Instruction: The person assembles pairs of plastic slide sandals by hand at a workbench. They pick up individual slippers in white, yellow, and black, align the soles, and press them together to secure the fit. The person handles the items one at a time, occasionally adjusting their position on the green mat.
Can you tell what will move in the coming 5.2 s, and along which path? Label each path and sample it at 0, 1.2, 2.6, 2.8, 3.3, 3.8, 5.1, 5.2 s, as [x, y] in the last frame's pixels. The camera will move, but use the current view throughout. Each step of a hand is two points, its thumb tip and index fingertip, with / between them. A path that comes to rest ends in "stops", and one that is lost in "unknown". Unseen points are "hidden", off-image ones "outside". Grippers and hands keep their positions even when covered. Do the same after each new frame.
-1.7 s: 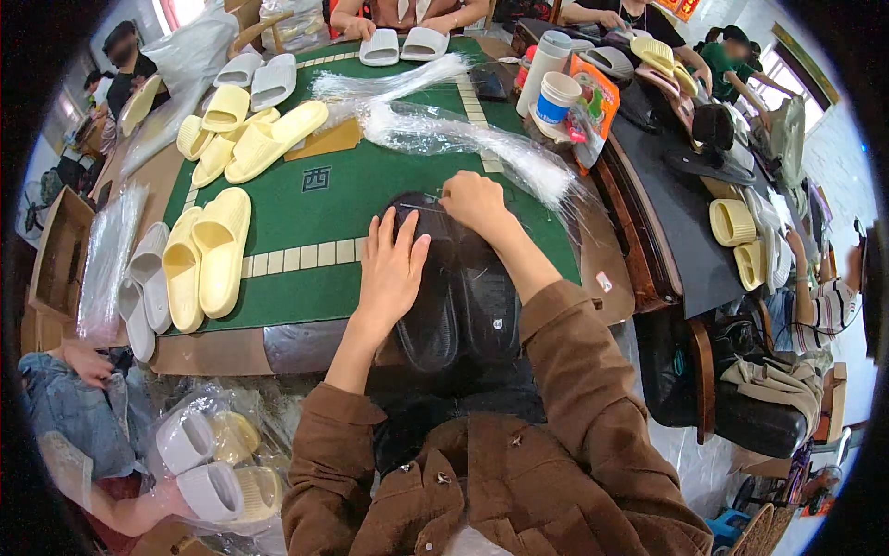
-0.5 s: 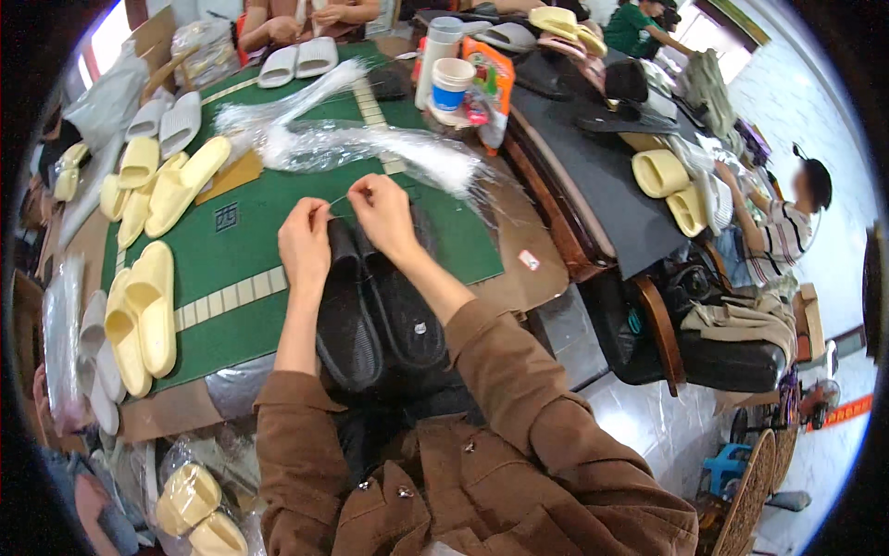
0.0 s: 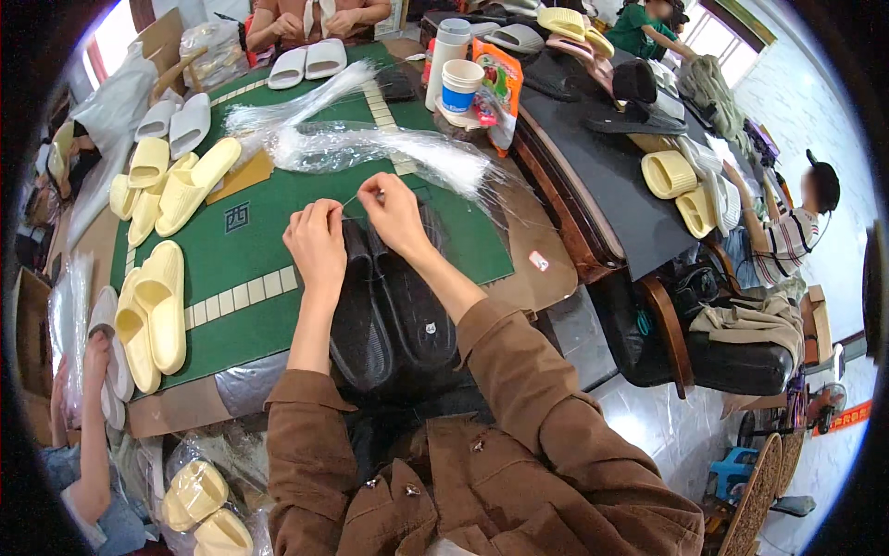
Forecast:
black slide sandal: [358, 314] [358, 314] [358, 314] [358, 314] [358, 314] [359, 313] [155, 315] [137, 321]
black slide sandal: [418, 292] [418, 292] [418, 292] [418, 292] [418, 292] [418, 292] [196, 295] [173, 298]
white slide sandal: [715, 190] [715, 190] [691, 172] [641, 202] [625, 214] [616, 212] [361, 281] [348, 287]
white slide sandal: [729, 186] [729, 186] [716, 168] [689, 202] [670, 200] [656, 196] [422, 255] [404, 260]
left hand: [336, 208]/[335, 208] [333, 213]/[332, 209] [334, 214]/[330, 217] [337, 214]/[333, 217] [337, 215]/[335, 217] [352, 220]/[348, 204] [183, 314]/[178, 290] [163, 319]/[158, 297]
right hand: [362, 193]/[366, 190] [355, 202]/[353, 200] [679, 177]/[685, 171] [603, 181]/[612, 170] [588, 186]/[596, 178] [639, 198]/[656, 189] [387, 247]/[407, 249] [369, 252]/[392, 254]

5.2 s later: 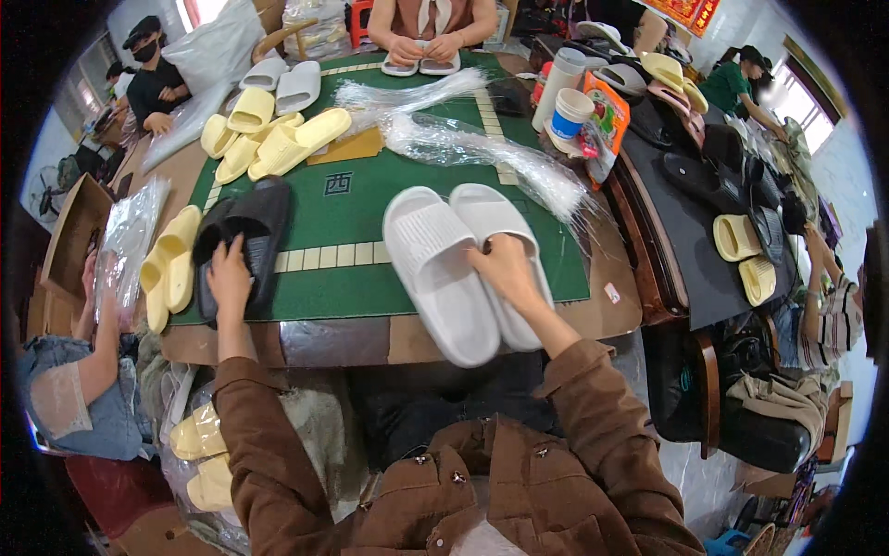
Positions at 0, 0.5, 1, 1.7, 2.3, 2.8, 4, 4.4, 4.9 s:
white slide sandal: [438, 274] [404, 275] [412, 276] [408, 272] [408, 272] [407, 274] [416, 291] stops
white slide sandal: [503, 261] [476, 277] [486, 272] [486, 272] [486, 272] [488, 273] [484, 288] [484, 296] [484, 296]
thin clear plastic tie: hidden hidden hidden hidden [448, 273] [449, 271] hidden [433, 204] [442, 209]
left hand: [237, 257]/[237, 235] [347, 218]/[346, 202] [398, 234]/[404, 215] [485, 277]/[485, 268] [410, 285]/[406, 259] [439, 280]/[412, 249] [464, 283]/[442, 276] [471, 279]/[442, 271] [462, 298]/[432, 264]
right hand: [466, 247]/[485, 255] [447, 274]/[454, 254] [447, 309]/[437, 297] [451, 304]/[439, 282] [497, 284]/[496, 257] [483, 268]/[487, 248] [474, 293]/[476, 271] [436, 203]/[437, 196] [442, 196]/[449, 199]

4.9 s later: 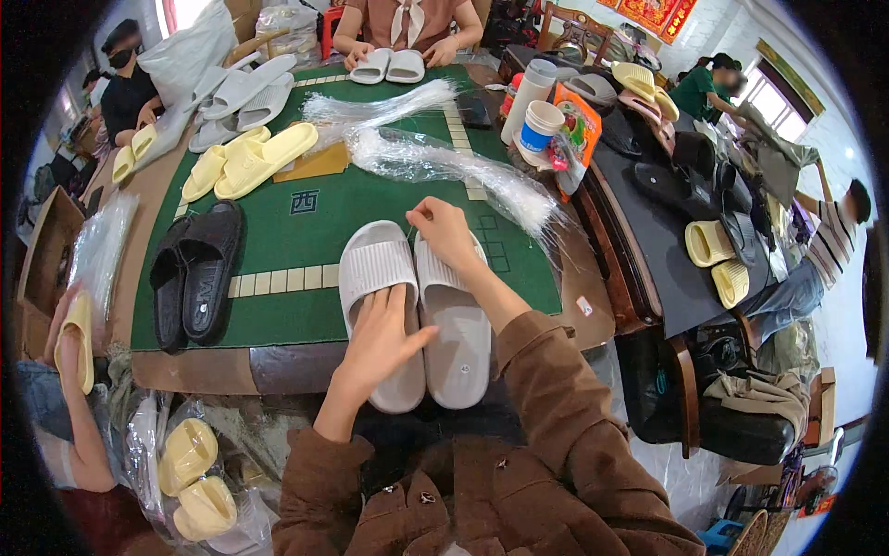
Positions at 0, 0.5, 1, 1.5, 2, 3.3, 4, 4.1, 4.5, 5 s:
black ribbed slide sandal: [739, 231] [739, 231] [739, 231] [739, 231] [739, 231] [739, 231] [739, 231] [735, 231] [727, 213] [677, 254]
thin clear plastic tie: [410, 227] [408, 213] [413, 215] [406, 220] [414, 224] [444, 213] hidden hidden hidden hidden
left hand: [432, 320]/[401, 285] [399, 218]/[398, 217] [401, 227]/[397, 231] [403, 230]/[400, 230] [400, 227]/[396, 228] [400, 222]/[407, 219] stops
right hand: [409, 213]/[416, 216] [409, 207]/[415, 214] [424, 200]/[426, 210] [409, 212]/[414, 219] [421, 207]/[428, 216] [502, 176]/[494, 189] [730, 258]/[745, 248] [727, 257]/[739, 238] [726, 232]/[732, 226] [629, 267]/[639, 258]

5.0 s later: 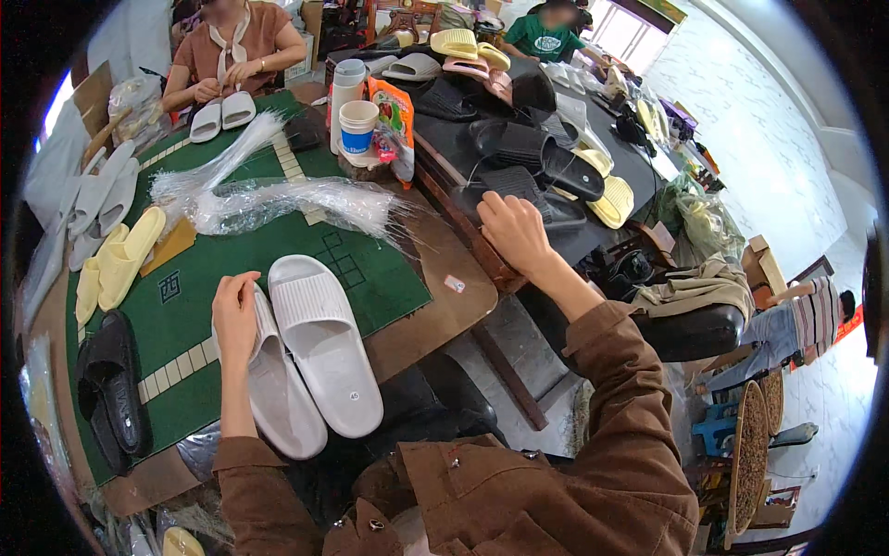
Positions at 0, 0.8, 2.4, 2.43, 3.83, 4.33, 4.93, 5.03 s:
white slide sandal: [278, 378] [278, 378] [148, 378] [143, 377] [91, 419] stops
white slide sandal: [325, 345] [325, 345] [194, 352] [188, 353] [115, 393] stops
black ribbed slide sandal: [525, 199] [516, 201] [326, 340] [324, 340] [228, 398] stops
black ribbed slide sandal: [538, 156] [511, 149] [391, 313] [389, 315] [314, 339] stops
thin clear plastic tie: hidden hidden hidden hidden [288, 299] [292, 317] [332, 361] [334, 363]
left hand: [247, 282]/[253, 277] [249, 282]/[255, 277] [188, 358]/[179, 334] [175, 362]/[166, 338] [274, 331]/[261, 304] [277, 353]/[264, 324] [266, 424]/[260, 406] [264, 429]/[263, 412]
right hand: [484, 229]/[490, 216] [533, 178]/[521, 156] [358, 292]/[376, 284] [355, 294]/[373, 285] [281, 296]/[259, 312] [329, 293]/[307, 281] [427, 249]/[415, 239] [422, 258]/[410, 244]

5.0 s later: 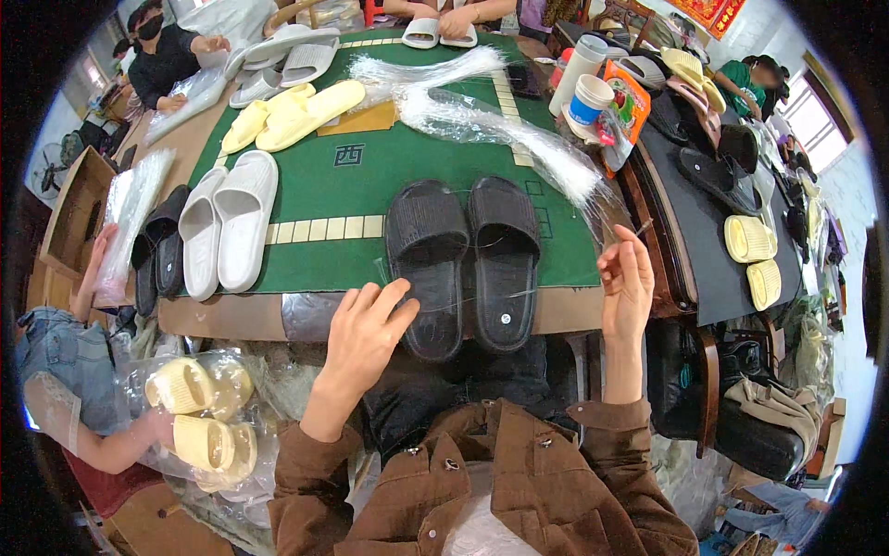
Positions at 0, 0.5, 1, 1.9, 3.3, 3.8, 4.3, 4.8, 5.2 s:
black ribbed slide sandal: [426, 268] [426, 263] [430, 261] [427, 282] [424, 296] stops
thin clear plastic tie: [507, 295] [480, 256] [474, 248] [459, 201] [469, 197] [467, 202] [468, 202] [467, 180] [459, 176]
left hand: [399, 321]/[407, 305] [471, 291]/[442, 246] [491, 273]/[448, 253] [481, 268]/[450, 275] [457, 300]/[458, 279] [311, 475]/[536, 411] [456, 382]/[595, 273] [461, 187]/[457, 178] [455, 182]/[455, 182]
right hand: [624, 245]/[618, 227] [501, 269]/[504, 252] [493, 247]/[496, 245] [512, 191]/[509, 191] [481, 171]/[484, 170] [475, 177]/[478, 176] [477, 175]/[479, 172] [486, 168]/[483, 157] [465, 177]/[482, 145]

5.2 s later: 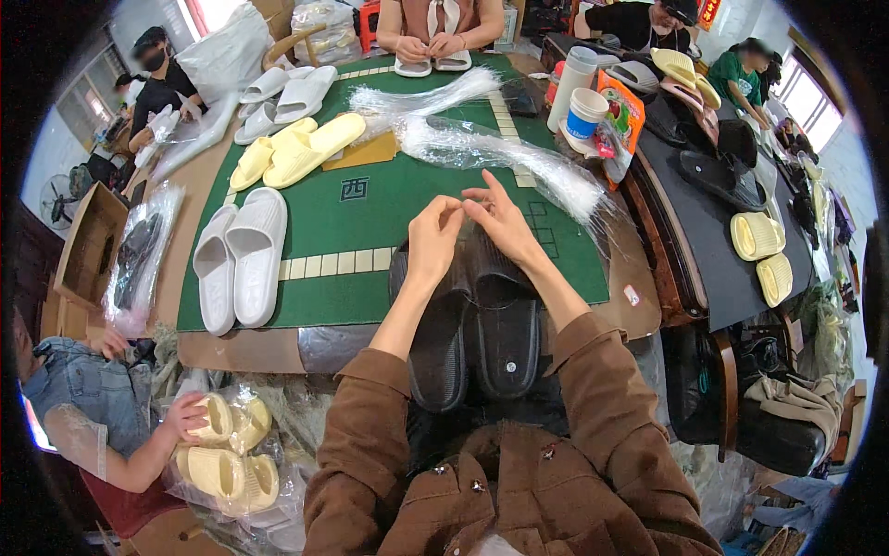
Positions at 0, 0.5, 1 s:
right hand: [468, 204]/[483, 170] [464, 212]/[452, 199] [467, 212]/[459, 210]

